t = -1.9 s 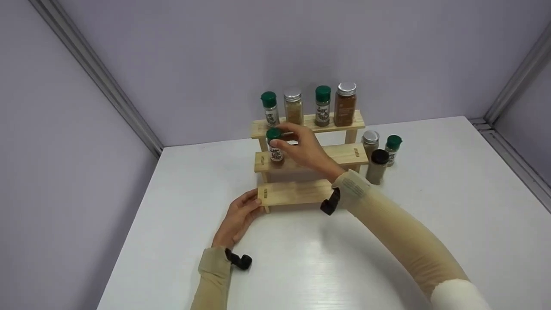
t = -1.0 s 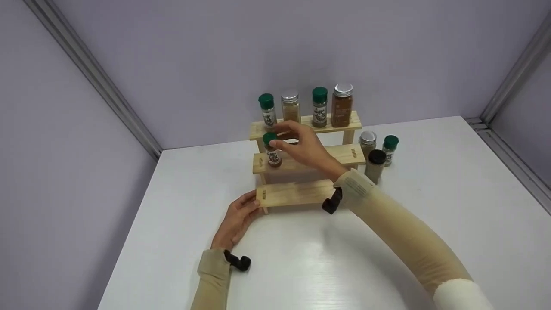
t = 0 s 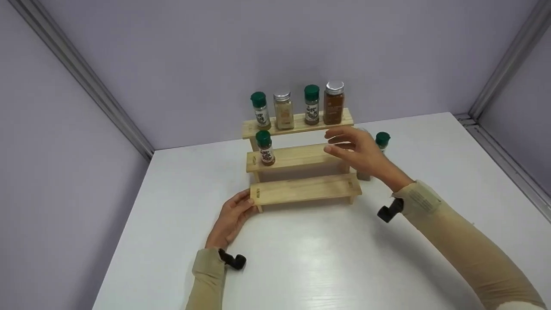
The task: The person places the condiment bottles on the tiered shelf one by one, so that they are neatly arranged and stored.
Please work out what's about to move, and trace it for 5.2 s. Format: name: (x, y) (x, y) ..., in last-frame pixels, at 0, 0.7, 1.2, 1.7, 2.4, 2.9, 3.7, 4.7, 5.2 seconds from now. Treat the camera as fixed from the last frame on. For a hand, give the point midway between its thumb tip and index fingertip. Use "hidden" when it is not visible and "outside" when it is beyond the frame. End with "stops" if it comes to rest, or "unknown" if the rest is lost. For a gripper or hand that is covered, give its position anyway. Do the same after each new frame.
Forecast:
black-capped glass spice jar: (367, 163) (367, 163) (367, 163) (367, 164) (373, 152) (373, 134) (330, 124) (291, 143) (288, 145)
right hand: (325, 141) (362, 144) (364, 152) (365, 153) (371, 141) (372, 121) (326, 109) (287, 131) (283, 133)

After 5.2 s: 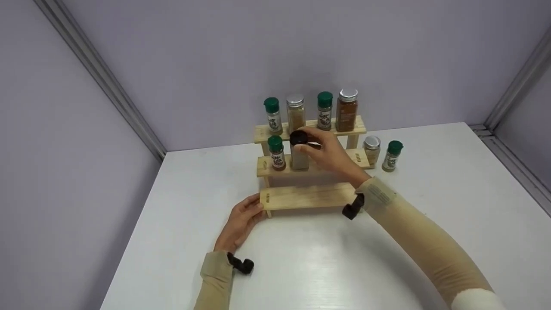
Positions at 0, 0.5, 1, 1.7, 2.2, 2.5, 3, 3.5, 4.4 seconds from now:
green-capped bottle of pale spice: (392, 156) (392, 156) (392, 156) (392, 156) (394, 154) (393, 155) (394, 148) (384, 143) (340, 144)
right hand: (295, 139) (305, 134) (361, 120) (394, 135) (393, 144) (394, 144) (395, 136) (384, 131) (340, 129)

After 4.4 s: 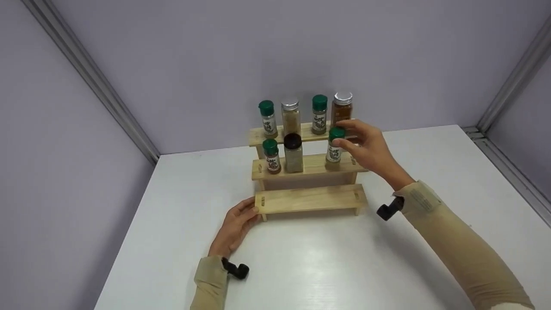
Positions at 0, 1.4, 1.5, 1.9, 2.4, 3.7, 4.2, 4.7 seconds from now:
green-capped bottle of pale spice: (335, 147) (323, 152) stops
silver-capped jar of beige spice: (366, 154) (366, 154) (366, 154) (366, 154) (366, 154) (366, 154) (373, 151) (378, 150)
right hand: (335, 133) (337, 136) (342, 134) (355, 134) (363, 135) (363, 146) (371, 142) (376, 139)

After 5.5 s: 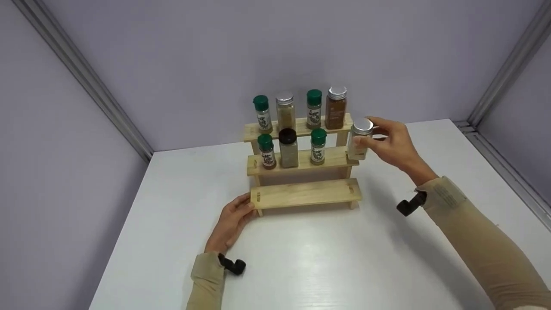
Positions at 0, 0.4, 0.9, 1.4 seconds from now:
silver-capped jar of beige spice: (359, 140) (345, 141) (340, 143) (340, 143)
right hand: (355, 130) (340, 131) (335, 133) (335, 133)

